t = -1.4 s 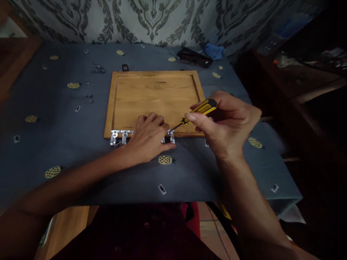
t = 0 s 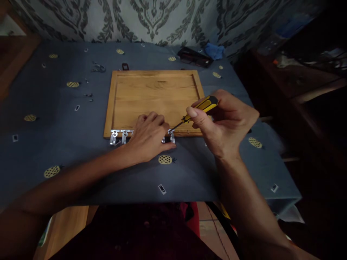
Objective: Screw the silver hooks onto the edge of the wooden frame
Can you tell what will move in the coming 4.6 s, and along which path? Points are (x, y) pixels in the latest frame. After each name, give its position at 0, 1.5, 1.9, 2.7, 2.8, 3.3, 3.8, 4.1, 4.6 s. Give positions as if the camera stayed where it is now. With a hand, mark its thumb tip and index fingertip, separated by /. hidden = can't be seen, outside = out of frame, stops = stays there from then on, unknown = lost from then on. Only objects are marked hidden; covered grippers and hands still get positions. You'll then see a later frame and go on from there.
yellow and black screwdriver: (198, 110) (218, 104) (202, 107) (198, 110) (198, 111) (196, 110) (199, 107) (203, 105) (196, 108)
right hand: (181, 107)/(195, 117) (207, 97)/(212, 103) (187, 105)/(200, 111) (182, 112)/(187, 108) (186, 113)/(186, 115) (179, 108)/(196, 121) (195, 103)/(197, 104) (197, 98)/(206, 106) (182, 108)/(198, 111)

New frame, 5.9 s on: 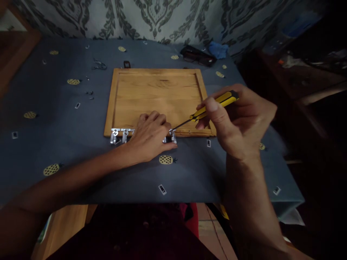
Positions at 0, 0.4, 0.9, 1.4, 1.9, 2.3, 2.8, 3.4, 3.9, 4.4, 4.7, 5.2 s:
yellow and black screwdriver: (209, 108) (205, 108) (203, 113) (201, 112) (200, 111) (226, 106) (206, 107) (200, 109) (203, 110) (201, 111) (201, 109) (201, 108)
right hand: (200, 104)/(203, 109) (193, 107)/(199, 111) (183, 118)/(197, 120) (187, 119)/(193, 116) (182, 115)/(195, 118) (219, 97)/(216, 104) (190, 109)/(202, 115) (183, 112)/(194, 117) (193, 108)/(192, 102) (183, 114)/(193, 114) (179, 110)/(193, 114) (187, 114)/(194, 109)

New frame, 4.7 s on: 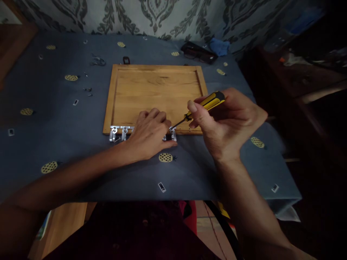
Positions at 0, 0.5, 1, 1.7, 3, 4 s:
yellow and black screwdriver: (202, 106) (202, 104) (201, 105) (210, 100) (200, 106) (214, 99)
right hand: (180, 107)/(194, 111) (188, 110)/(195, 106) (186, 109)/(193, 107) (201, 99)/(202, 95) (182, 112)/(194, 110) (207, 92)/(211, 101)

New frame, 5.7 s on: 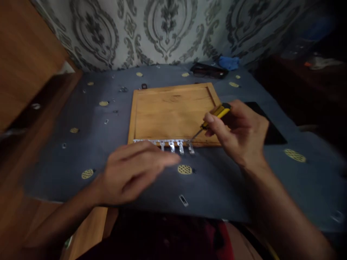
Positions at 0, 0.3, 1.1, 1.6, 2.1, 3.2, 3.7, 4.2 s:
yellow and black screwdriver: (213, 118) (209, 120) (211, 117) (210, 118) (212, 117) (224, 115) (221, 116) (221, 116)
small metal screw: hidden hidden (114, 102) (111, 99) (126, 104) hidden hidden hidden
right hand: (201, 117)/(210, 122) (201, 113)/(210, 123) (201, 113)/(209, 124) (200, 113)/(209, 124) (202, 115)/(212, 123) (214, 115)/(222, 124) (215, 115)/(218, 123) (214, 115)/(219, 123)

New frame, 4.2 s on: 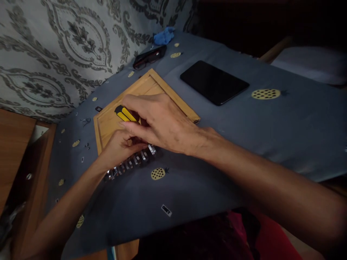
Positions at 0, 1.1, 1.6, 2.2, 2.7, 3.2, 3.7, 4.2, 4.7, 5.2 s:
right hand: (118, 122)/(132, 124) (116, 122)/(126, 121) (115, 123)/(127, 122) (116, 122)/(125, 123) (118, 123)/(126, 122) (118, 123)/(127, 121) (115, 123)/(125, 121) (118, 123)/(128, 123) stops

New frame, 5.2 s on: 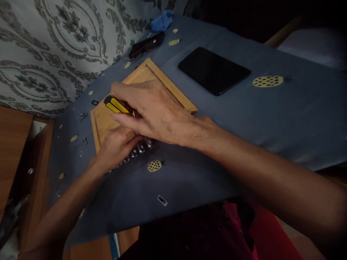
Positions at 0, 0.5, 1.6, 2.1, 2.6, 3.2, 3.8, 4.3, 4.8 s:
yellow and black screwdriver: (120, 108) (120, 109) (123, 112) (119, 114) (120, 113) (111, 118) (112, 111) (111, 111) (112, 116)
small metal screw: hidden hidden (136, 140) (128, 143) (123, 145) (115, 151) (113, 147) stops
left hand: (140, 133)/(144, 133) (142, 135)/(145, 131) (148, 150)/(136, 132) (151, 148)/(142, 130) (156, 147)/(142, 129) stops
right hand: (109, 115)/(120, 117) (110, 116)/(121, 116) (112, 117)/(128, 115) (103, 122)/(129, 116) (109, 117)/(128, 117) (100, 119)/(120, 119) (95, 114)/(124, 112) (90, 120)/(129, 112) (94, 125)/(125, 117)

